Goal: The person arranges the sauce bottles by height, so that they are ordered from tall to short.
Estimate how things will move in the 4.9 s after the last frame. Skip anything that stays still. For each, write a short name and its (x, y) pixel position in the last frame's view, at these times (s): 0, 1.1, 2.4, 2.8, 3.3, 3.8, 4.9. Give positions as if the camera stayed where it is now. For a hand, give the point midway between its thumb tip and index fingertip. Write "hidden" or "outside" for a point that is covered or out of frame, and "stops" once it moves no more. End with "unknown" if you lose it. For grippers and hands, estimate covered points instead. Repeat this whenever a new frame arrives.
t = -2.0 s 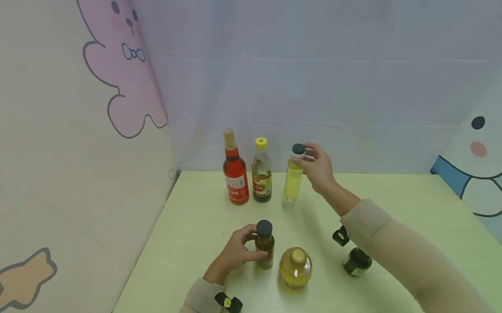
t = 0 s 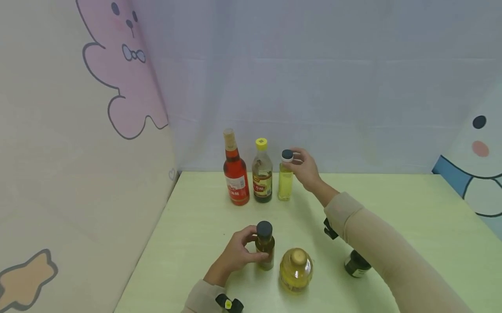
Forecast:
right hand: (285, 157) (287, 157) (309, 161) (313, 156) (317, 152) (325, 154) (351, 185)

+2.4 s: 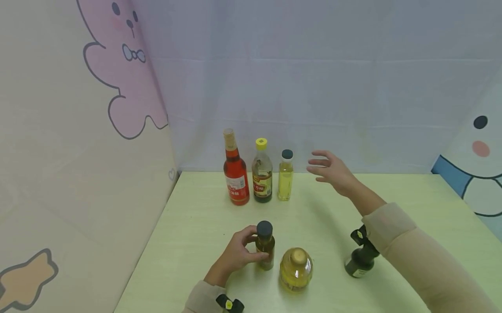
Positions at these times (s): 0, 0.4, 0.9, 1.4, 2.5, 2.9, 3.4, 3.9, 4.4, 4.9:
right hand: (309, 161) (313, 156) (317, 152) (325, 153) (351, 185) (357, 195) (361, 213) (362, 226) (364, 244) (367, 255)

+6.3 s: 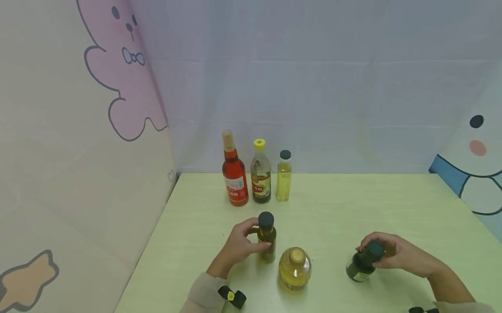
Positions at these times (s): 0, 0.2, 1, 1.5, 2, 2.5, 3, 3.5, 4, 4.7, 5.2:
small olive-colored bottle with black cap and red label: (267, 238) (270, 234) (279, 218) (285, 209) (293, 201) (297, 196) (300, 193) (305, 190) (308, 187) (307, 181) (307, 181)
left hand: (269, 233) (272, 228) (280, 212) (287, 202) (295, 195) (300, 190) (303, 186) (307, 184) (310, 180) (308, 174) (308, 174)

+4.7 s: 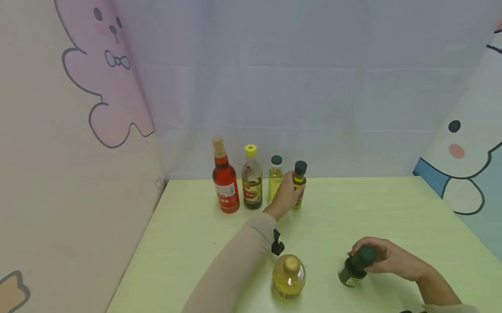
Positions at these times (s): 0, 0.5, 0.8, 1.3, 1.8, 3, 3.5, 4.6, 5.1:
left hand: (299, 178) (299, 178) (298, 177) (299, 178) (300, 180) (284, 195) (283, 204) (286, 230) (290, 254)

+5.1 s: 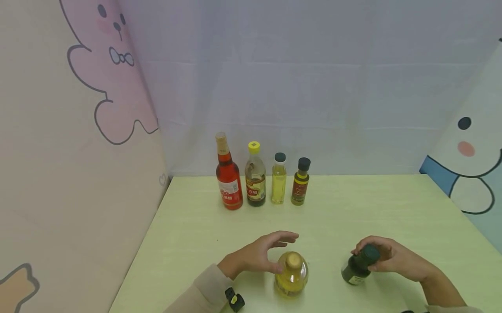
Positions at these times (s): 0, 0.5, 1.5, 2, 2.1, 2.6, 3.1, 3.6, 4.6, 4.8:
round yellow oil bottle with gold cap: (291, 273) (291, 273) (292, 273) (291, 273) (292, 274) (292, 274) (292, 273) (293, 270) (305, 247) (308, 241)
left hand: (292, 251) (294, 267) (292, 271) (291, 272) (291, 272) (291, 272) (292, 272) (293, 269) (306, 246) (309, 240)

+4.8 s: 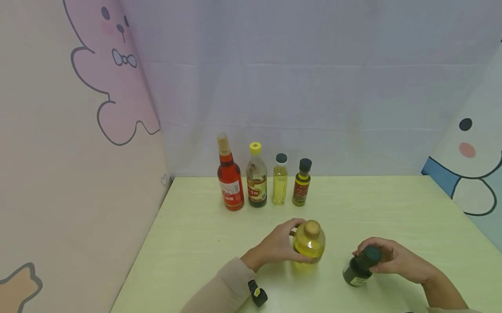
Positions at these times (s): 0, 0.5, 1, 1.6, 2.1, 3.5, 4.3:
round yellow oil bottle with gold cap: (309, 242) (317, 228) (319, 216) (328, 207) (329, 204) (331, 193) (331, 191)
left hand: (310, 241) (318, 227) (320, 217) (329, 207) (331, 203) (330, 194) (329, 193)

